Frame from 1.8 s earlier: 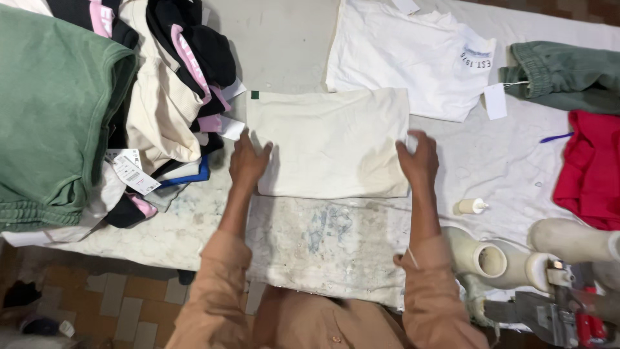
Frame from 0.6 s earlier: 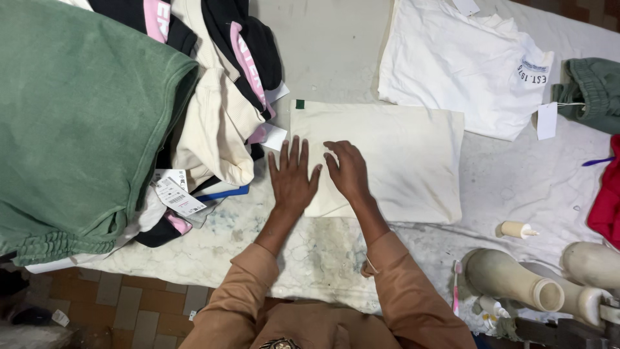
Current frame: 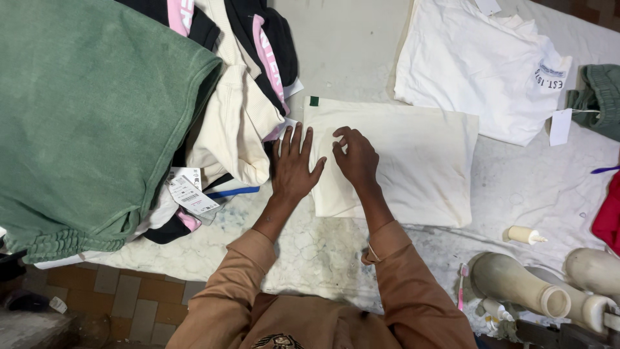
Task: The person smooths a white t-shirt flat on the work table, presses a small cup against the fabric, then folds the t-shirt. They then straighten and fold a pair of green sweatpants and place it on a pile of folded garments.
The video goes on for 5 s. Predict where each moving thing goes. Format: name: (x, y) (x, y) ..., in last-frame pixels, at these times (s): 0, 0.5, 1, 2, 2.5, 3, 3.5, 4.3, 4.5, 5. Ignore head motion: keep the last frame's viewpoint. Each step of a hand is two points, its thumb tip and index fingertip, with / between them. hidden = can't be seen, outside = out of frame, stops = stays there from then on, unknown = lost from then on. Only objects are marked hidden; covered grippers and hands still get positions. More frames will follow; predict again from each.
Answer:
cream t-shirt with green collar and lettering: (392, 162) (394, 163) (402, 165) (499, 32) (401, 164) (402, 157) (407, 164) (444, 147) (453, 144) (458, 165)
open off-white plastic bottle: (516, 285) (516, 285) (516, 285) (516, 285) (516, 285) (516, 285) (516, 285) (532, 283) (489, 277) (413, 290)
left hand: (324, 158)/(308, 127) (324, 160)/(306, 132) (351, 136)/(335, 123) unknown
right hand: (336, 146)/(336, 140) (344, 152)/(345, 149) (389, 174)/(391, 172) (585, 55)/(602, 31) (453, 217)/(453, 198) (377, 281)/(382, 275) (394, 290)/(396, 282) (527, 267)/(562, 282) (474, 269)/(514, 271) (428, 291)/(469, 288)

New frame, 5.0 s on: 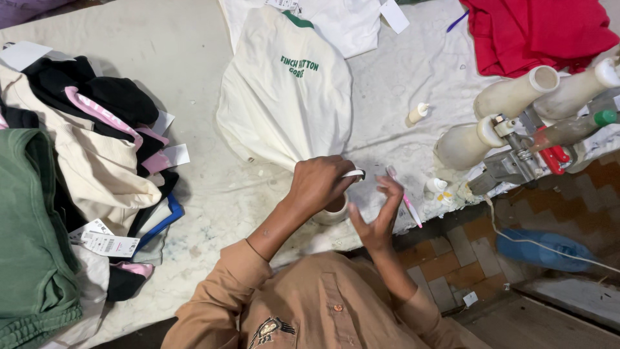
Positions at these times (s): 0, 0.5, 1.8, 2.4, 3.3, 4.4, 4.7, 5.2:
cream t-shirt with green collar and lettering: (287, 92) (298, 133) (294, 134) (294, 137) (291, 131) stops
left hand: (357, 178)/(351, 174) (273, 228)/(281, 222) (342, 220)/(323, 180) (355, 222)/(333, 174) (349, 210)/(332, 170) (350, 210)/(332, 172) (350, 210)/(333, 173) (349, 226)/(312, 180)
right hand: (345, 202)/(370, 177) (374, 231)/(371, 228) (338, 216)/(348, 184) (351, 219)/(356, 208) (345, 216)/(351, 210) (350, 208)/(351, 212) (354, 210)/(351, 216) (390, 233)/(396, 236)

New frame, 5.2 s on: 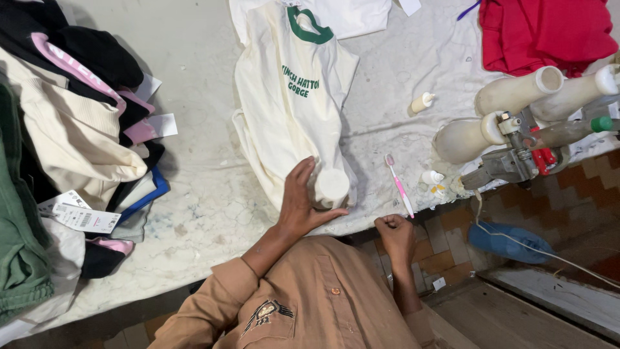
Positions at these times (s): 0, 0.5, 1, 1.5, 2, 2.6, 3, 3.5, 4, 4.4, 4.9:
cream t-shirt with green collar and lettering: (294, 109) (294, 112) (295, 110) (297, 117) (292, 104) (291, 109) (292, 105) (295, 109) (296, 91) stops
metal spray gun with plastic tank: (494, 145) (494, 145) (494, 145) (494, 145) (494, 145) (494, 145) (494, 145) (494, 145) (483, 142) (473, 138) (489, 219)
left hand: (344, 212)/(312, 163) (281, 195)/(285, 201) (280, 181)/(293, 181) (284, 189)/(299, 191) (337, 210)/(298, 156) (351, 204)/(331, 154) (346, 209)/(337, 145) (346, 188)/(342, 160) (337, 148)/(331, 121) stops
right hand: (379, 221)/(384, 224) (384, 227)/(394, 224) (349, 211)/(357, 202) (352, 213)/(354, 196) (326, 213)/(351, 170) (328, 207)/(354, 177) (323, 207)/(353, 175) (329, 205)/(354, 174) (472, 180)/(504, 175) (454, 159)/(460, 153) (460, 239)/(467, 229)

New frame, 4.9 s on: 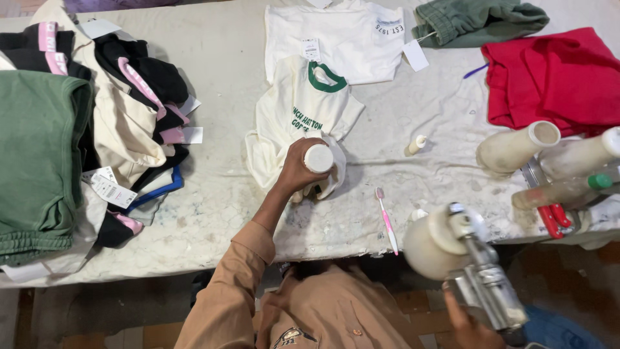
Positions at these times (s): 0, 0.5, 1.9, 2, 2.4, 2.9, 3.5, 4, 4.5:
metal spray gun with plastic tank: (465, 264) (379, 272) (380, 275) (380, 275) (376, 273) (377, 274) (381, 275) (377, 274) (374, 277)
right hand: (445, 289)/(452, 277) (371, 301)/(380, 292) (377, 306)/(386, 293) (376, 306)/(385, 293) (372, 304)/(380, 296) (371, 304)/(381, 295) (375, 304)/(385, 293) stops

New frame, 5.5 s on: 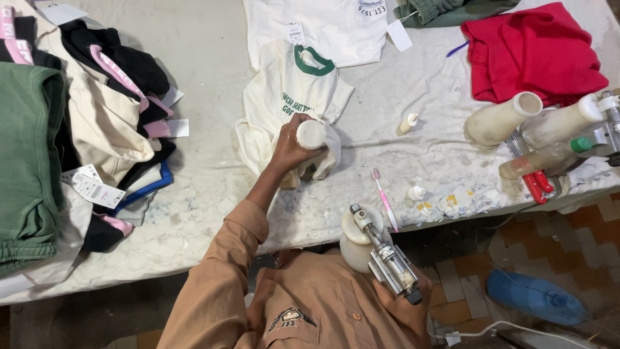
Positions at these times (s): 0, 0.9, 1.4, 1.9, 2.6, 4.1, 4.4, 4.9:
open off-white plastic bottle: hidden hidden hidden hidden hidden hidden (305, 149) (330, 144)
metal spray gun with plastic tank: (380, 251) (384, 252) (453, 228) (466, 167) (470, 153) stops
left hand: (327, 149)/(312, 123) (326, 149)/(311, 123) (321, 147)/(305, 121) (314, 147)/(294, 121) (299, 168)/(277, 150) (282, 134)/(283, 128) (263, 135)/(262, 132) (266, 134)/(271, 129)
right hand: (375, 279)/(385, 265) (379, 281)/(389, 273) (435, 249)/(459, 243) (455, 187)/(479, 178) (457, 186)/(479, 180) (320, 111)/(332, 95) (316, 163)/(330, 142) (329, 155)/(352, 132)

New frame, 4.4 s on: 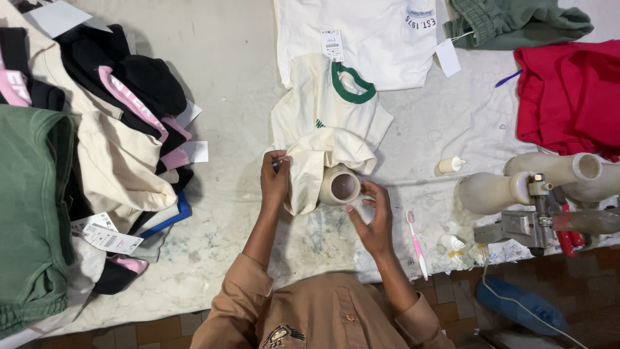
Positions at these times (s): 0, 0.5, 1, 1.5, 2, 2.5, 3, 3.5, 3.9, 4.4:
cream t-shirt with green collar and lettering: (325, 128) (324, 129) (322, 160) (322, 169) (326, 165) (327, 154) (332, 153) (327, 152) (331, 154) (332, 155)
open off-white plastic bottle: (339, 185) (376, 196) (445, 203) (449, 199) (454, 203) stops
left hand: (288, 158)/(286, 154) (295, 163)/(300, 156) (313, 279)/(323, 272) (314, 231)/(312, 217) (302, 201)/(305, 207) (311, 196)/(301, 180) (371, 232)/(377, 222) (368, 244)/(360, 239) (380, 246)/(372, 241) (349, 236)/(334, 203)
right hand: (350, 202)/(367, 180) (373, 207)/(404, 188) (446, 199)/(479, 198) (451, 195)/(494, 199) (348, 249)/(346, 240) (355, 212)/(354, 209) (396, 232)/(405, 223) (375, 240)/(374, 241) (380, 238)/(383, 237) (351, 223)/(353, 209)

